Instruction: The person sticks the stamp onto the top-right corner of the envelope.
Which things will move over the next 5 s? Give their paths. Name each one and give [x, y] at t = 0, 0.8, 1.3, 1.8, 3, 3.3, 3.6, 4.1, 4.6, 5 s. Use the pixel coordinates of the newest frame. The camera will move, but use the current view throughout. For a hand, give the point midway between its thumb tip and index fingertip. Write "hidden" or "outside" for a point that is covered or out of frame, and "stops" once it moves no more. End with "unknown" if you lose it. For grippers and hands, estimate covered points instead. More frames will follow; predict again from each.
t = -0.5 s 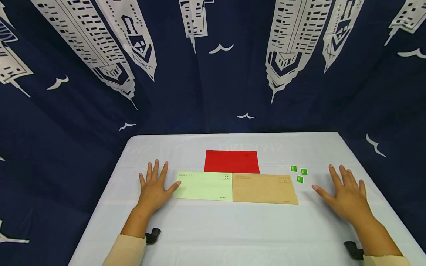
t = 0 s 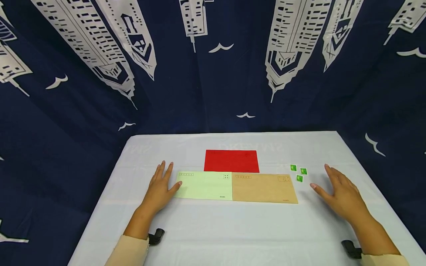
left hand: [181, 173] [194, 179] [197, 183] [199, 185] stops
right hand: [324, 174] [318, 182] [314, 181] [310, 179] [308, 178] [308, 178] [308, 178] [309, 179] [311, 178] [312, 177]

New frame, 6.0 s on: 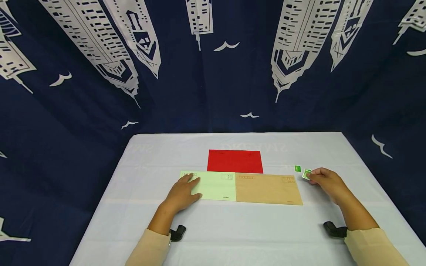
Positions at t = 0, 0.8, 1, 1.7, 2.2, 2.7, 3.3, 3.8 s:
green stamp with white border: [307, 174] [299, 173] [298, 173] [290, 173] [286, 171] [283, 169] [279, 168] [276, 167]
right hand: [313, 176] [304, 173] [303, 172] [297, 174] [293, 171] [290, 170] [285, 168] [282, 166]

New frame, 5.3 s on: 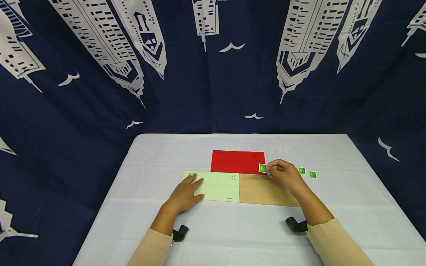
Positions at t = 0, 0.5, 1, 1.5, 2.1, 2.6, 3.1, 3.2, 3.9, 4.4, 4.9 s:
green stamp with white border: [263, 168] [258, 169] [252, 169] [248, 170] [244, 171] [238, 173] [233, 174] [231, 175] stops
right hand: [272, 168] [266, 169] [261, 171] [257, 171] [252, 173] [245, 174] [240, 176] [239, 176] stops

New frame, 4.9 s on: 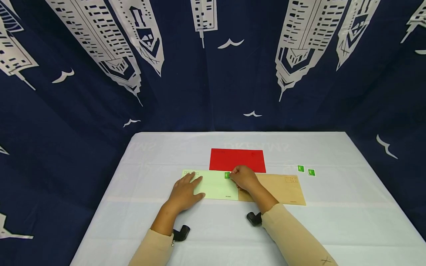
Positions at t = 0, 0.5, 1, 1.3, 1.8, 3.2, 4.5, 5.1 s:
right hand: [236, 177] [236, 177] [236, 176] [234, 175] [232, 176] [234, 174] [244, 170] [253, 169]

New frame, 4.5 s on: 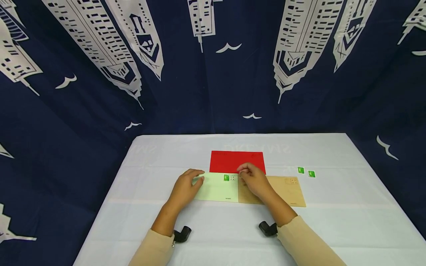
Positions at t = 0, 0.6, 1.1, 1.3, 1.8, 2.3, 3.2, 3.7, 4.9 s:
left hand: [209, 175] [211, 170] [214, 169] [215, 169] [218, 168] [223, 166] [229, 163] [230, 164] [232, 161]
right hand: [244, 172] [253, 171] [258, 169] [261, 168] [270, 169] [278, 170] [291, 170] [300, 171] [321, 174]

